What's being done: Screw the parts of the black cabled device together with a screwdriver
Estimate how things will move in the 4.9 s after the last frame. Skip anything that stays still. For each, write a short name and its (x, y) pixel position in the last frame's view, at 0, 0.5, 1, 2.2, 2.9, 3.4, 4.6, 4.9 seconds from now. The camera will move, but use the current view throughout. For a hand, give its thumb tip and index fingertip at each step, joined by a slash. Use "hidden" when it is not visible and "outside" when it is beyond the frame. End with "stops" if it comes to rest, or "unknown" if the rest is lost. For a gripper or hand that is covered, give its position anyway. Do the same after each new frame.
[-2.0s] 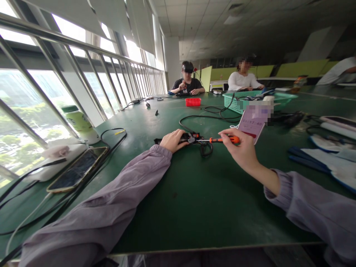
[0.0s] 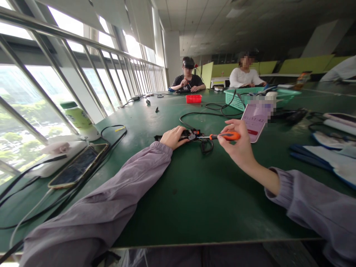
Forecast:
right hand: (218, 138)/(225, 127) (218, 137)/(221, 132) (218, 138)/(223, 129) (217, 139)/(222, 131) (216, 140)/(220, 132) (215, 138)/(221, 127) (215, 138)/(217, 132) (216, 138)/(221, 129)

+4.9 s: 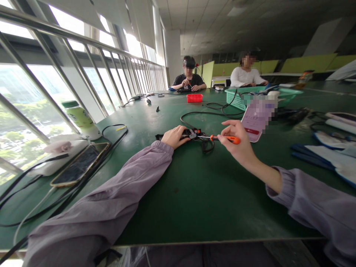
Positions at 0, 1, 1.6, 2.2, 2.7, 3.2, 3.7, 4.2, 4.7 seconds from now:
orange-handled screwdriver: (223, 139) (220, 135) (221, 135) (220, 135) (209, 155) (209, 155) (209, 152) (212, 146) (217, 140)
black cabled device: (180, 135) (179, 136) (179, 136) (179, 136) (162, 136) (120, 130) (122, 132) (146, 130) (186, 139)
left hand: (190, 139)/(186, 131) (189, 138)/(185, 132) (190, 138)/(184, 132) (188, 138)/(182, 137) (170, 137)/(165, 131) (130, 130)/(123, 126) (129, 131)/(126, 127) (154, 132)/(151, 125) (193, 142)/(192, 131)
right hand: (218, 137)/(223, 128) (216, 140)/(219, 131) (217, 139)/(220, 130) (217, 138)/(218, 132) (206, 162)/(199, 157) (207, 162)/(200, 158) (207, 159)/(201, 154) (209, 152)/(204, 145) (214, 147)/(210, 137)

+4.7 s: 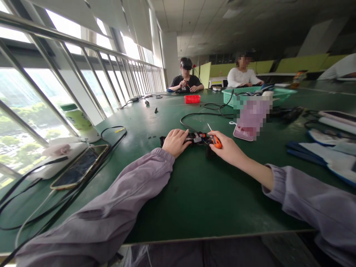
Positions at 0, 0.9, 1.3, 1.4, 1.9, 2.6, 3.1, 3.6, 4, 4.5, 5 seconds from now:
orange-handled screwdriver: (215, 139) (213, 142) (213, 142) (213, 142) (213, 142) (205, 138) (207, 140) stops
black cabled device: (184, 139) (184, 140) (184, 140) (184, 140) (184, 139) (177, 137) stops
left hand: (192, 141)/(190, 131) (149, 140)/(158, 137) (145, 142)/(151, 141) (145, 143)/(150, 142) (161, 150)/(163, 153) (173, 144)/(174, 145) (174, 146)/(178, 146) (179, 141)/(181, 141) (184, 134)/(186, 134) (180, 140)/(187, 136) (172, 147)/(176, 147)
right hand: (211, 146)/(208, 136) (211, 150)/(206, 138) (211, 150)/(206, 138) (211, 150)/(206, 138) (211, 150)/(206, 138) (202, 146)/(198, 135) (210, 147)/(202, 142) (209, 146)/(204, 143) stops

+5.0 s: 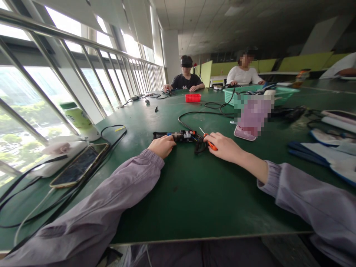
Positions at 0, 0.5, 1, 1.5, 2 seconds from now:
left hand: (172, 147)/(175, 147) (174, 143)/(179, 141) (190, 135)/(192, 135) (191, 137)/(194, 137) (191, 136)/(194, 137)

